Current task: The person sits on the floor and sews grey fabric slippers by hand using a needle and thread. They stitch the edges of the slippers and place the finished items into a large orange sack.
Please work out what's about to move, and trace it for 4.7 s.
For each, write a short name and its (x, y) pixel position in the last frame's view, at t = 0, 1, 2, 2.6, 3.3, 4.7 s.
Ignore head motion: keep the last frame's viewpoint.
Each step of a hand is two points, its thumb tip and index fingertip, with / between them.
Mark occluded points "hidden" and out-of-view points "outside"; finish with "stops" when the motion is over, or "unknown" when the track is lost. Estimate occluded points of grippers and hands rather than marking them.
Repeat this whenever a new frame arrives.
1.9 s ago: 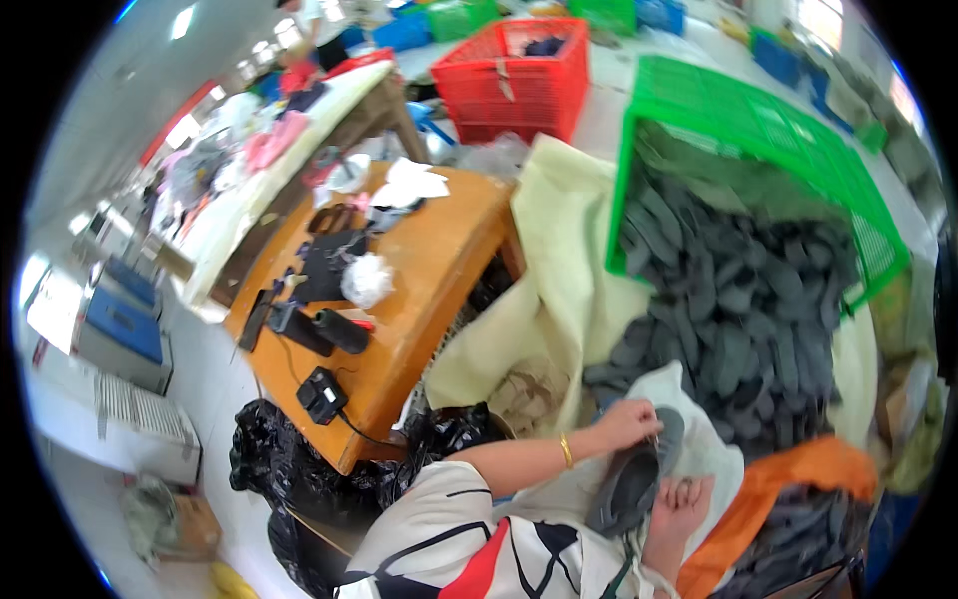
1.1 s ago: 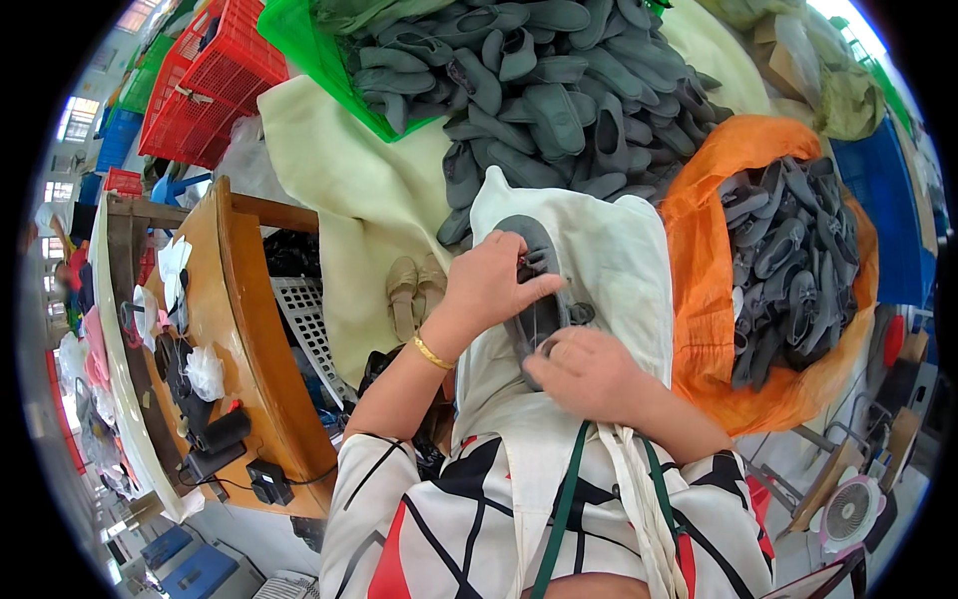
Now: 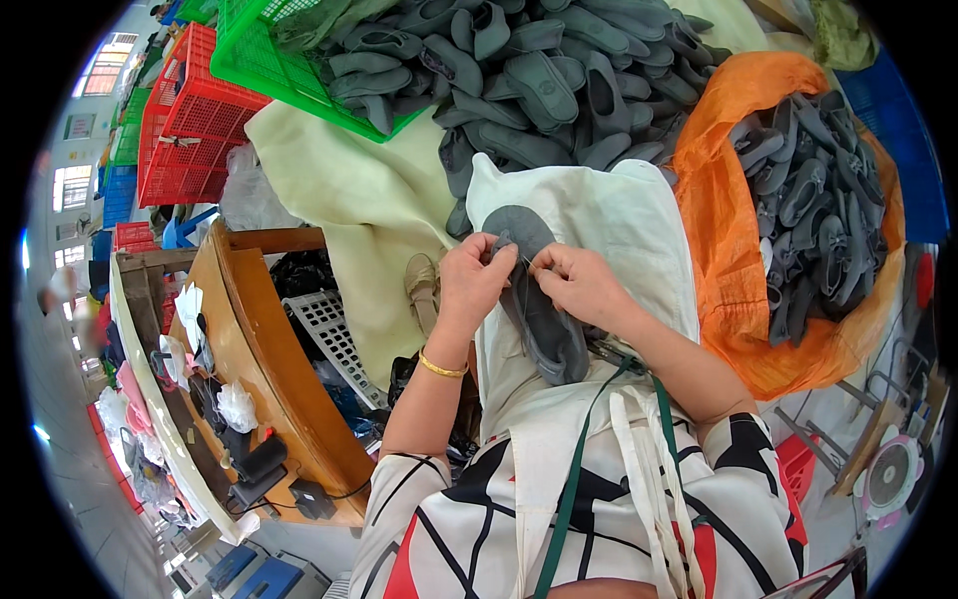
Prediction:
grey fabric slipper: (539, 297) (539, 295) (542, 299) (548, 304) (541, 294) (574, 362)
sewing needle with thread: (528, 267) (526, 260) (525, 244) (508, 217) (599, 214) (608, 322)
left hand: (513, 246)/(507, 254) (511, 243)/(509, 251) (508, 238)/(510, 248) (514, 239)/(512, 252) (520, 241)/(512, 241) (585, 307)/(598, 290)
right hand: (541, 274)/(538, 277) (540, 265)/(540, 258) (533, 249)/(535, 239) (512, 200)/(515, 208) (613, 228)/(608, 210) (615, 331)/(611, 350)

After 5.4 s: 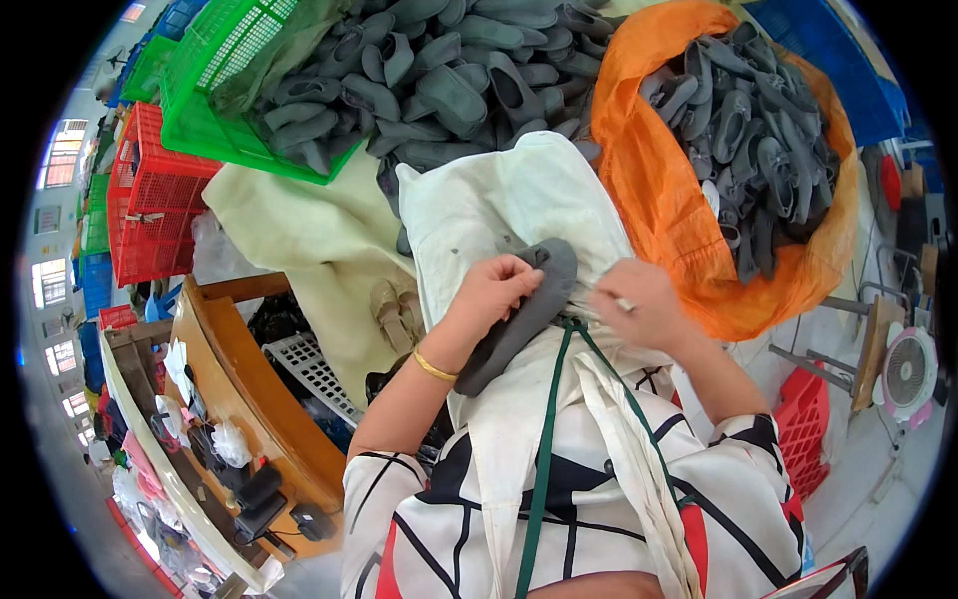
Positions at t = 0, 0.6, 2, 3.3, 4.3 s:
grey fabric slipper: (519, 317) (518, 320) (526, 316) (537, 309) (543, 292)
sewing needle with thread: (588, 294) (537, 258) (666, 208) (543, 263) (670, 201)
left hand: (536, 274)/(531, 287) (523, 283)/(518, 293) (534, 278)/(533, 268) (533, 293)/(526, 291) (535, 287)/(534, 288)
right hand: (596, 300)/(604, 295) (561, 274)/(557, 268) (674, 206)/(670, 208) (557, 280)/(558, 277) (676, 200)/(678, 212)

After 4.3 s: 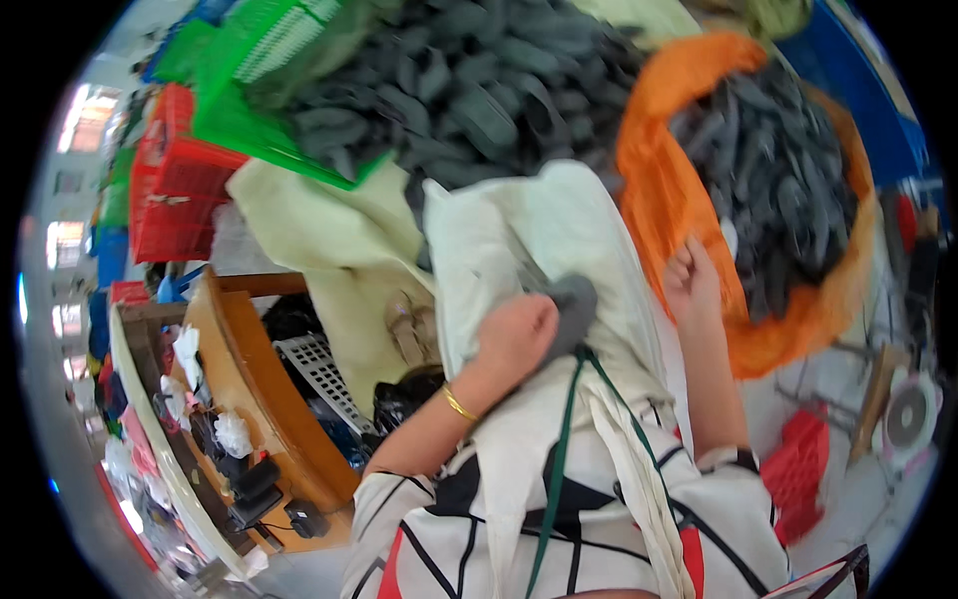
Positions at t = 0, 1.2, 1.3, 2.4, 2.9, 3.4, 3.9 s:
grey fabric slipper: (557, 322) (544, 339) (540, 341) (535, 346) (535, 345) (540, 343) (547, 338)
sewing needle with thread: (687, 241) (599, 283) (586, 288) (616, 271) (619, 267) (614, 275) hidden
small thread snips on green strap: hidden hidden hidden (580, 313) (569, 307) (583, 344) hidden
left hand: (550, 316)/(549, 317) (553, 295)/(547, 295) (552, 294)/(546, 294) (550, 294)/(552, 297) (552, 296)/(553, 298) (546, 289)/(548, 293) (572, 326)/(566, 323)
right hand: (693, 240)/(694, 253) (606, 300)/(606, 294) (594, 309)/(593, 303) (578, 315)/(598, 311) (576, 313)/(594, 307) (584, 348)/(589, 323) (631, 306)/(635, 304)

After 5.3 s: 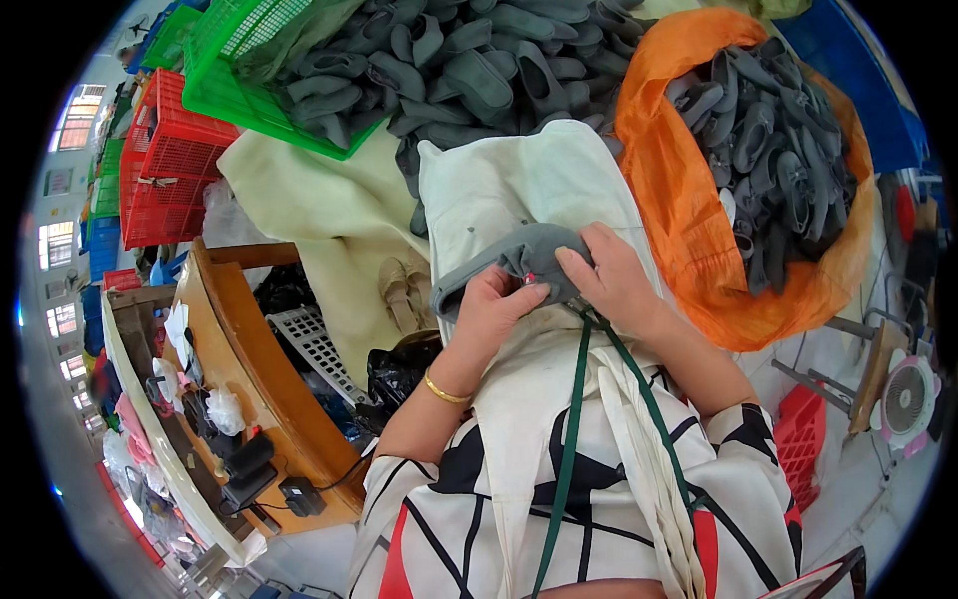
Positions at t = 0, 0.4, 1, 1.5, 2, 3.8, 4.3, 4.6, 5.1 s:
grey fabric slipper: (512, 262) (496, 276) (481, 270) (770, 70) stops
small grey fabric bow: hidden hidden hidden hidden (548, 245) (534, 299) (539, 314) (544, 319) (534, 296)
sewing needle with thread: hidden hidden hidden hidden (577, 234) (546, 284) (545, 300) (552, 303) hidden
left hand: (544, 289)/(543, 269) (543, 301)/(543, 285) (536, 288)/(520, 294) (512, 244)/(510, 239) (527, 230)/(519, 237) (527, 304)/(525, 287) (532, 320)/(533, 303) (538, 322)/(541, 306) (545, 315)/(546, 301)
right hand: (565, 257)/(581, 253) (555, 265)/(560, 241) (558, 270)/(570, 261) (761, 170)/(736, 165) (587, 244)/(582, 240) (567, 293)/(553, 288) (561, 308)/(553, 304) (562, 311)/(561, 311) (546, 304)/(532, 280)

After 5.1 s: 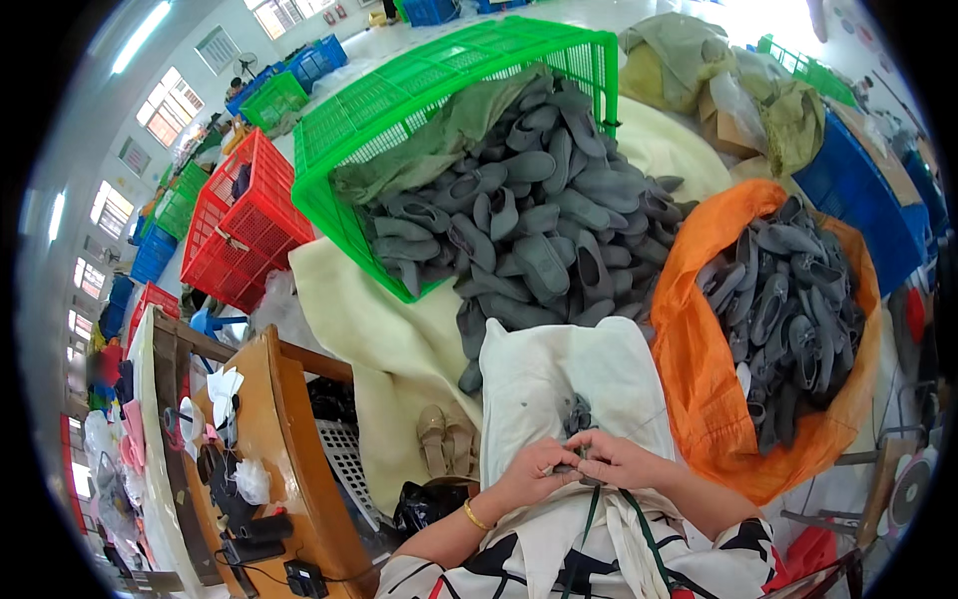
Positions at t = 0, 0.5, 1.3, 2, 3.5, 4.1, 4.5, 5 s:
grey fabric slipper: (472, 326) (472, 326) (472, 326) (472, 326) (470, 325) (465, 339) (504, 374) (526, 398)
small grey fabric bow: (570, 461) (567, 467) (530, 415) (566, 398) (610, 344) (592, 335) (516, 396) (531, 431)
sewing needle with thread: hidden hidden (735, 341) (588, 386) hidden hidden hidden (535, 425)
left hand: (577, 476)/(580, 465) (577, 476)/(577, 462) (530, 418)/(526, 413) (539, 396)/(542, 392) (487, 353)/(477, 346) (448, 339)/(458, 332) (495, 397)/(497, 391) (525, 407)/(529, 405)
right hand: (580, 468)/(570, 448) (588, 470)/(596, 468) (743, 344)/(738, 356) (595, 389)/(594, 386) (620, 352)/(620, 348) (603, 349)/(602, 348) (532, 395)/(531, 384) (545, 422)/(547, 418)

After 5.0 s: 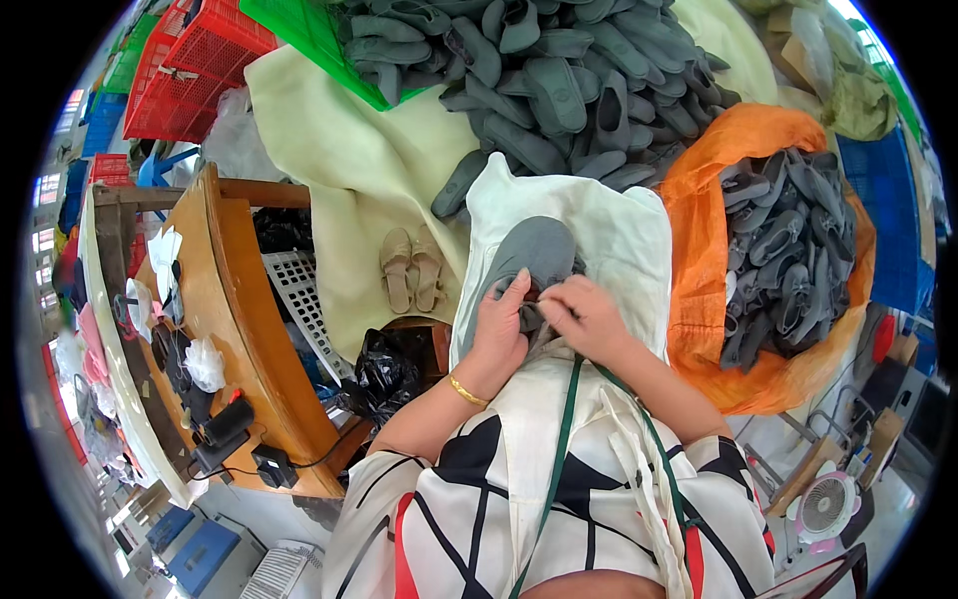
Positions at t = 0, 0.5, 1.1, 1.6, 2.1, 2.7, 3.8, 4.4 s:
grey fabric slipper: (527, 262) (522, 269) (530, 268) (533, 272) (531, 276) (529, 273) (514, 290) (568, 301)
small grey fabric bow: (528, 307) (528, 303) (528, 303) (530, 305) (536, 310) (536, 306) (549, 287) hidden
sewing needle with thread: (536, 302) (542, 201) (570, 278) (553, 281) (551, 285) (553, 282) hidden hidden
left hand: (525, 275)/(528, 270) (530, 278)/(532, 279) (531, 271)/(523, 269) (533, 274)/(526, 273) (537, 282)/(535, 285) (533, 274)/(528, 277) (562, 287)/(562, 298) (578, 322)/(572, 306)
right hand: (549, 301)/(551, 296) (549, 209)/(550, 207) (583, 281)/(578, 283) (567, 288)/(562, 283) (564, 289)/(562, 289) (565, 289)/(561, 284) (570, 278)/(573, 270) (617, 287)/(608, 301)

